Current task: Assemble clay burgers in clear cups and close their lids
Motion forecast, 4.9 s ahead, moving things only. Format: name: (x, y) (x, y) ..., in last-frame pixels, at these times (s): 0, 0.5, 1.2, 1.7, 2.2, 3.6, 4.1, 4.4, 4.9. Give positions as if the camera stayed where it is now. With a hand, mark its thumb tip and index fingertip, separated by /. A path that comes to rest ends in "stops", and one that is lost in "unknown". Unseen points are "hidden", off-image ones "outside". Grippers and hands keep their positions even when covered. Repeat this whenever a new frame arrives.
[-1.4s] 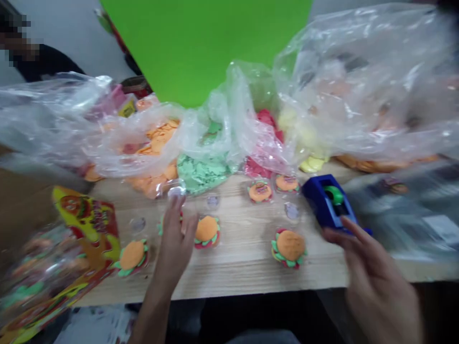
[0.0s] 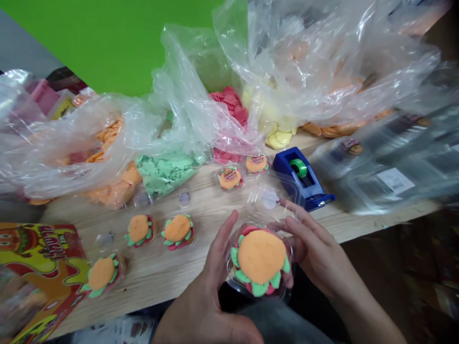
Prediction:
clay burger in clear lidded cup: (260, 259) (256, 271) (255, 261) (254, 271) (242, 277) (267, 259) (271, 266) (272, 266) (263, 252)
left hand: outside/(224, 223) outside/(212, 229) (254, 320)/(220, 226) (248, 328)/(218, 231) (212, 313)/(203, 233) (215, 282)/(213, 246) (216, 282)/(226, 254) (213, 273)/(225, 247) (253, 326)/(220, 236)
right hand: (283, 217)/(275, 201) (285, 233)/(283, 198) (260, 339)/(264, 257) (262, 343)/(264, 268) outside/(261, 243) (290, 256)/(280, 227) (296, 255)/(281, 230) (297, 248)/(282, 229) (315, 266)/(275, 214)

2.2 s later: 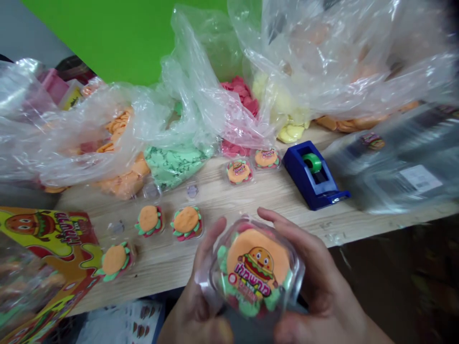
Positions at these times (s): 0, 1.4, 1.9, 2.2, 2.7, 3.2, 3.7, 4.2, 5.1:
clay burger in clear lidded cup: (255, 270) (280, 254) (285, 261) (285, 261) (276, 246) (268, 263) (277, 268) (286, 258) (252, 232)
left hand: (230, 304)/(215, 225) (232, 274)/(230, 238) (232, 274)/(242, 246) (228, 265)/(239, 239) (268, 319)/(233, 229) (261, 343)/(258, 236) outside/(276, 236) (219, 303)/(216, 208) (237, 250)/(229, 225)
right hand: outside/(281, 237) (305, 251)/(294, 222) (314, 251)/(296, 225) (314, 244)/(296, 224) (340, 263)/(291, 209) outside/(282, 206) outside/(269, 209) (302, 329)/(285, 204) (334, 219)/(276, 208)

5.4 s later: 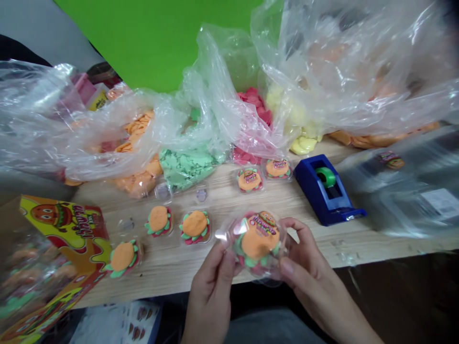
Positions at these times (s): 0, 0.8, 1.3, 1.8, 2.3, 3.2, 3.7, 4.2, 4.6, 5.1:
clay burger in clear lidded cup: (258, 242) (252, 239) (256, 260) (264, 276) (275, 276) (263, 343) outside (270, 336) (267, 314) (277, 340)
left hand: (234, 253)/(238, 234) (215, 238)/(219, 231) (214, 246)/(216, 236) (233, 271)/(234, 252) (246, 266)/(254, 263) (252, 327)/(253, 319) (266, 317)/(267, 323) (256, 301)/(255, 314) (249, 296)/(254, 297) (262, 316)/(255, 323)
right hand: (283, 254)/(283, 225) (263, 268)/(277, 230) (269, 284)/(279, 250) (298, 260)/(280, 246) (310, 269)/(291, 260) (280, 334)/(270, 324) (283, 339)/(276, 332) unknown

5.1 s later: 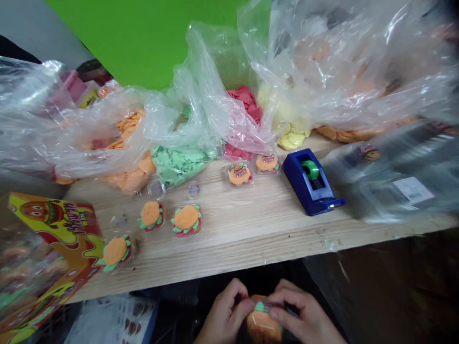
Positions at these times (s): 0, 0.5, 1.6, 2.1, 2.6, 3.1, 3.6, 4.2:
clay burger in clear lidded cup: (263, 323) (271, 281) (242, 233) (246, 226) (245, 233) (247, 228) (267, 218) (275, 189)
left hand: (249, 302)/(243, 309) (243, 267)/(243, 268) (227, 217)/(229, 215) (224, 214)/(224, 221) (211, 218)/(214, 224) (220, 215)/(222, 224) (211, 205)/(215, 199) (194, 183)/(197, 184)
right hand: (269, 310)/(264, 313) (296, 270)/(291, 275) (339, 202)/(333, 205) (326, 229)/(324, 235) (262, 265)/(266, 279) (269, 244)/(271, 244) (276, 235)/(269, 240) (243, 246)/(239, 225)

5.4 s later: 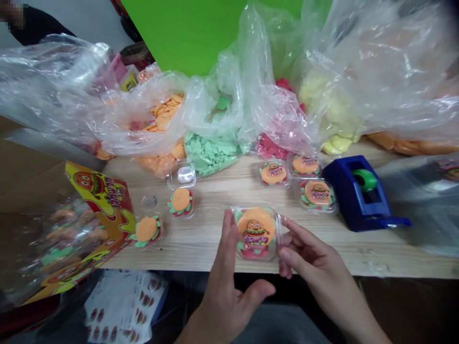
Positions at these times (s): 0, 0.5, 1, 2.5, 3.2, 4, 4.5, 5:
clay burger in clear lidded cup: (256, 233) (279, 250) (276, 261) (295, 275) (299, 277) (289, 330) outside (295, 337)
left hand: (261, 282)/(231, 230) (239, 276)/(241, 244) (232, 259)/(247, 254) (268, 267)/(272, 253) (271, 257)/(281, 256) (283, 315)/(280, 310) (305, 326)/(298, 325) (284, 298)/(280, 311)
right hand: (280, 249)/(278, 218) (312, 264)/(301, 229) (314, 285)/(315, 240) (343, 265)/(332, 254) (339, 260)/(327, 259) outside (313, 340)/(312, 335) (318, 325)/(313, 328)

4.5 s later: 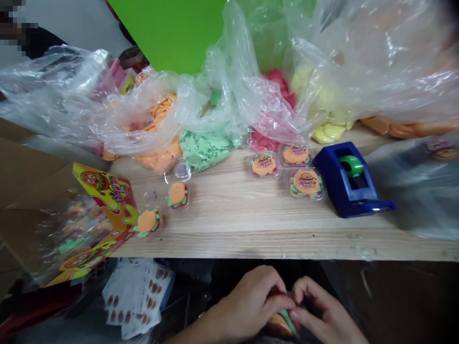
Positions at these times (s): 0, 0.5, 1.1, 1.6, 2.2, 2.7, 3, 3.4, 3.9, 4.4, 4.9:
clay burger in clear lidded cup: (281, 323) (280, 315) (268, 276) (277, 238) (269, 231) (245, 208) (247, 206) (260, 207) (261, 215) (257, 219) (224, 184)
left hand: (287, 304)/(281, 303) (270, 281)/(266, 292) (252, 250)/(260, 261) (246, 227)/(252, 220) (244, 209)/(252, 203) (238, 195)/(237, 189) (248, 201)/(239, 195) (245, 193)/(243, 194) (246, 196)/(257, 200) (245, 206)/(256, 209) (220, 176)/(211, 174)
right hand: (293, 317)/(294, 313) (299, 303)/(295, 306) (291, 279)/(284, 262) (316, 243)/(310, 226) (355, 232)/(353, 206) unknown

